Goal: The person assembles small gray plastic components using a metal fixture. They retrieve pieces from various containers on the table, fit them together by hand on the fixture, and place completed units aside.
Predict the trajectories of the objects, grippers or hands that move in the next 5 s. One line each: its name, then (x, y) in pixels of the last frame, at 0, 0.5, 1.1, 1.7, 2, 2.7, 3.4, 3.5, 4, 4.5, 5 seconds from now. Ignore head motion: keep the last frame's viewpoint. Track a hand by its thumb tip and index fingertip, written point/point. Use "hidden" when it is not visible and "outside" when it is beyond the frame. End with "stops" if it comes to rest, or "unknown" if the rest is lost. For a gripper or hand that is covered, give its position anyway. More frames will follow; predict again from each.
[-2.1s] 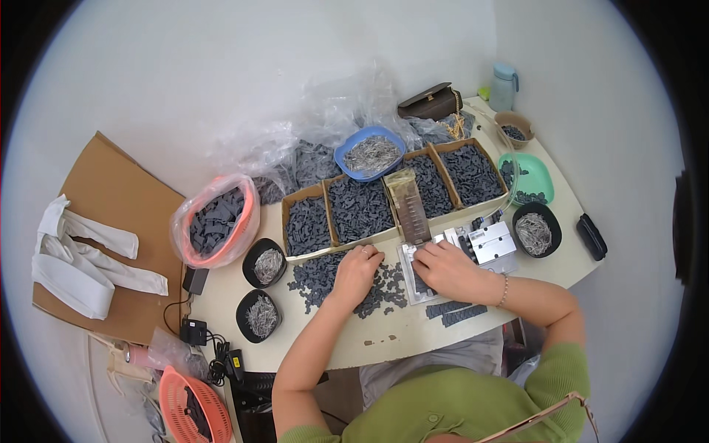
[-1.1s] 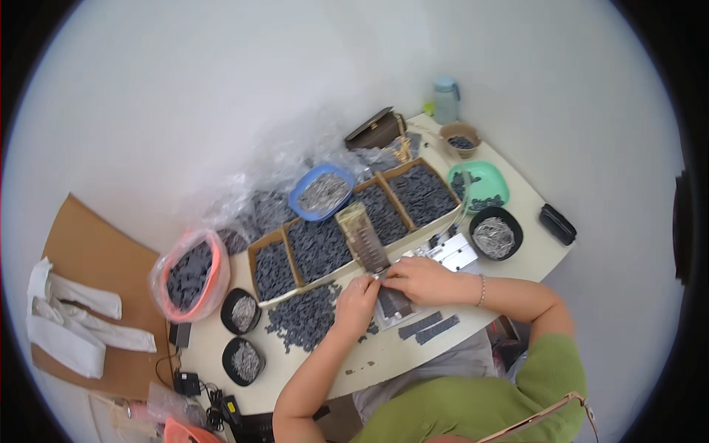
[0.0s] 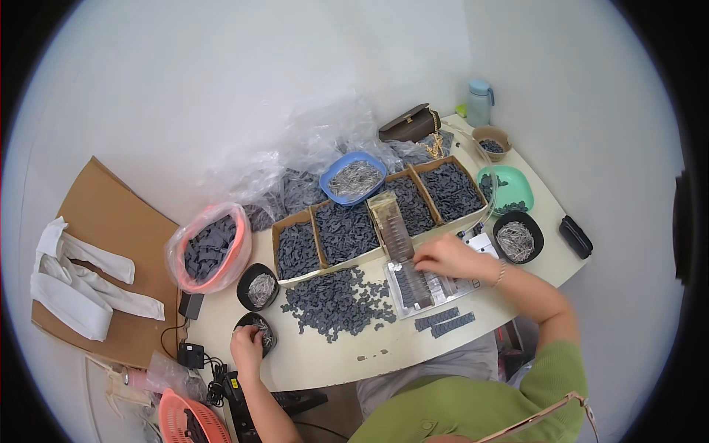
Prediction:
left hand: (258, 335)/(256, 333) (252, 333)/(249, 334) (399, 308)/(400, 305) (419, 317)/(420, 295) (417, 322)/(415, 297) (265, 288)/(265, 286) (256, 285)/(257, 276) (279, 279)/(279, 270) (410, 304)/(418, 291) (409, 299)/(396, 270) (417, 302)/(399, 268)
right hand: (422, 266)/(419, 258) (415, 278)/(405, 267) (510, 243)/(510, 239) (516, 231)/(517, 227) (442, 288)/(437, 282) (396, 210)/(392, 206) (373, 183)/(374, 178) (376, 183)/(375, 176) (384, 191)/(386, 190) (415, 274)/(412, 269) (429, 279)/(415, 267)

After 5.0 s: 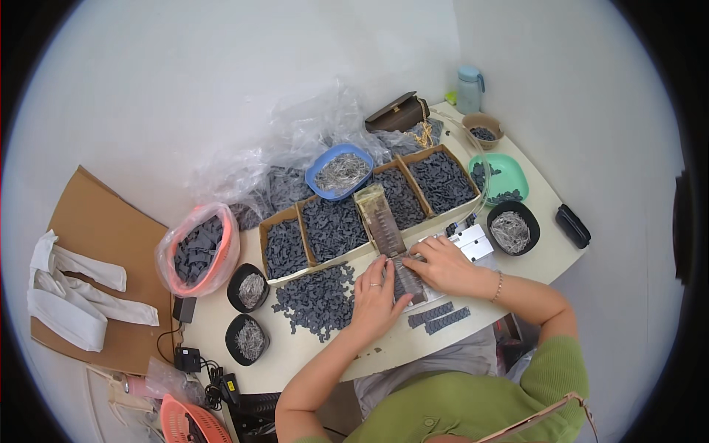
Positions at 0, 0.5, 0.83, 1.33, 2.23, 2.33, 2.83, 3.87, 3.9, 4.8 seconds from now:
hinged fixture lid: (379, 219) (379, 219) (379, 219) (379, 219) (380, 220) (380, 229) (405, 279) (379, 220) stops
gray plastic link strip: (405, 279) (405, 279) (405, 279) (405, 279) (405, 279) (405, 279) hidden (379, 264) (379, 264) hidden
left hand: (410, 298)/(390, 263) (419, 309)/(401, 271) (416, 318)/(405, 282) (412, 317)/(402, 283) (402, 318)/(386, 283) (393, 321)/(377, 286) (384, 322)/(370, 289) (386, 285)/(384, 283) (371, 275)/(369, 274) (296, 250)/(293, 244)
right hand: (421, 274)/(406, 261) (422, 267)/(405, 258) (423, 272)/(406, 264) (425, 276)/(407, 272) (381, 211)/(373, 176) (384, 229)/(377, 197) (424, 327)/(411, 318) (457, 196)/(456, 192) (456, 196)/(455, 192) (440, 227)/(440, 223)

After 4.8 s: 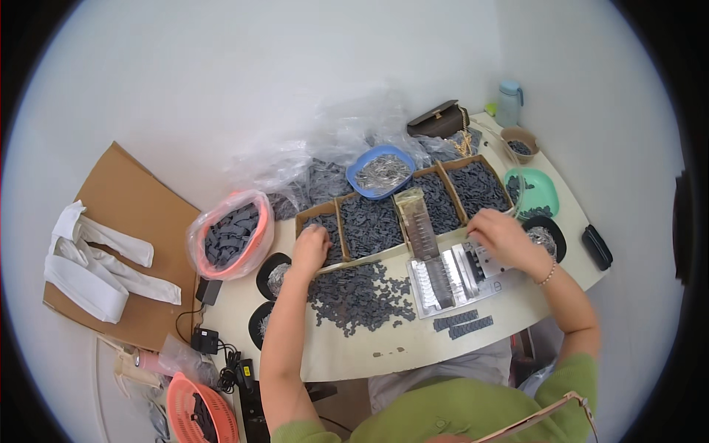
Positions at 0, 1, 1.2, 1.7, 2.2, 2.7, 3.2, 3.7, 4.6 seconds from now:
left hand: (331, 244)/(329, 238) (428, 317)/(434, 309) (413, 310)/(418, 304) (354, 232)/(358, 230) (425, 314)/(433, 298) (410, 313)/(422, 300) (380, 276)/(382, 274) (404, 290)/(402, 286) (388, 276)/(389, 271)
right hand: (475, 235)/(475, 231) (442, 297)/(438, 291) (444, 308)/(438, 301) (451, 231)/(447, 228) (442, 245)/(440, 242) (429, 298)/(435, 289) (411, 285)/(412, 280) (414, 265)/(409, 261) (440, 293)/(435, 287)

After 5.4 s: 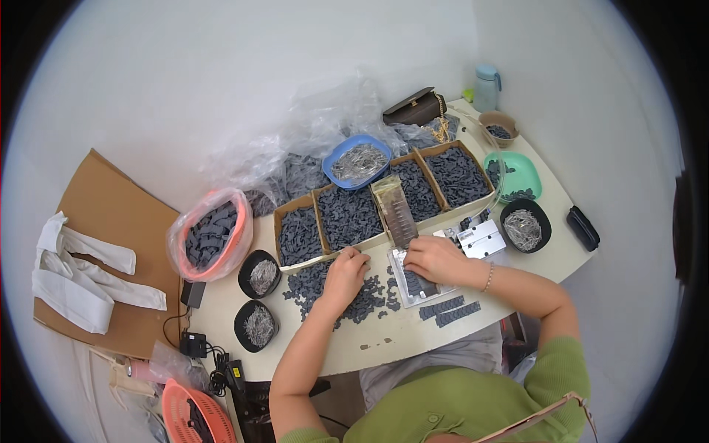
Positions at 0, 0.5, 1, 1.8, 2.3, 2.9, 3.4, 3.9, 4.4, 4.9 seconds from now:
left hand: (366, 266)/(367, 260) (401, 256)/(397, 254) (406, 272)/(403, 261) (364, 266)/(367, 263) (372, 263)/(375, 257) (398, 270)/(400, 257) (413, 278)/(405, 256) (342, 292)/(330, 272) (256, 324)/(253, 323) (402, 294)/(401, 291)
right hand: (411, 269)/(409, 263) (419, 290)/(407, 268) (501, 315)/(505, 312) (597, 429)/(594, 419) (511, 175)/(508, 170) (467, 227)/(464, 221) (411, 254)/(413, 250) (417, 265)/(410, 255) (517, 229)/(519, 222) (518, 232)/(519, 228)

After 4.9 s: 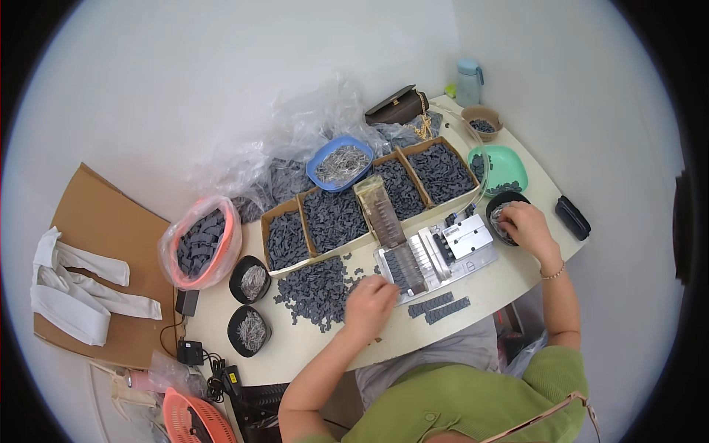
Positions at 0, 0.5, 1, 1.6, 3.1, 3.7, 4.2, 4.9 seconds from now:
left hand: (391, 293)/(389, 290) (420, 311)/(411, 280) (412, 320)/(397, 277) (259, 285)/(257, 283) (390, 287)/(399, 268) (413, 295)/(401, 264) (395, 289)/(403, 264) (415, 292)/(404, 261)
right hand: (506, 225)/(507, 222) (499, 222)/(500, 214) (425, 286)/(418, 280) (357, 174)/(357, 168) (405, 256)/(404, 251) (422, 267)/(411, 256) (418, 270)/(409, 253) (361, 171)/(355, 168)

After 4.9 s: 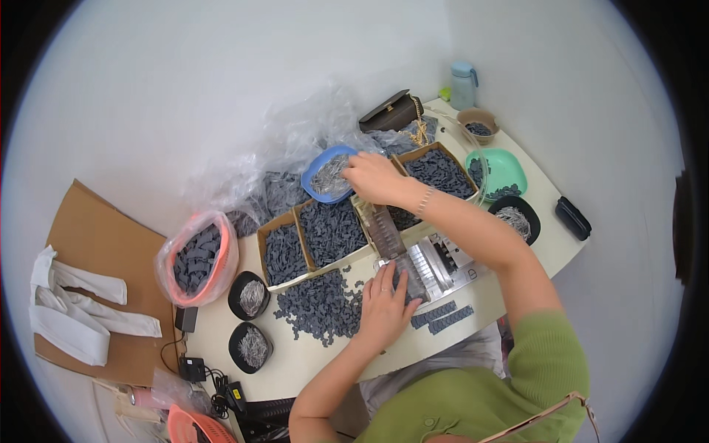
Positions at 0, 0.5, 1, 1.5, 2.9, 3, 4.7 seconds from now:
gray plastic link strip: (409, 279) (409, 279) (409, 279) (409, 279) (409, 279) (409, 279) (372, 263)
left hand: (416, 302)/(404, 272) (421, 308)/(396, 273) (413, 301)/(394, 277) (406, 298)/(396, 278) (398, 296)/(393, 276) (393, 293)/(387, 274) (362, 263)/(361, 262)
right hand: (355, 181)/(349, 179) (347, 169)/(347, 170) (353, 178)/(350, 174) (352, 173)/(349, 169) (367, 210)/(362, 184) (366, 213)/(362, 187) (445, 194)/(441, 190)

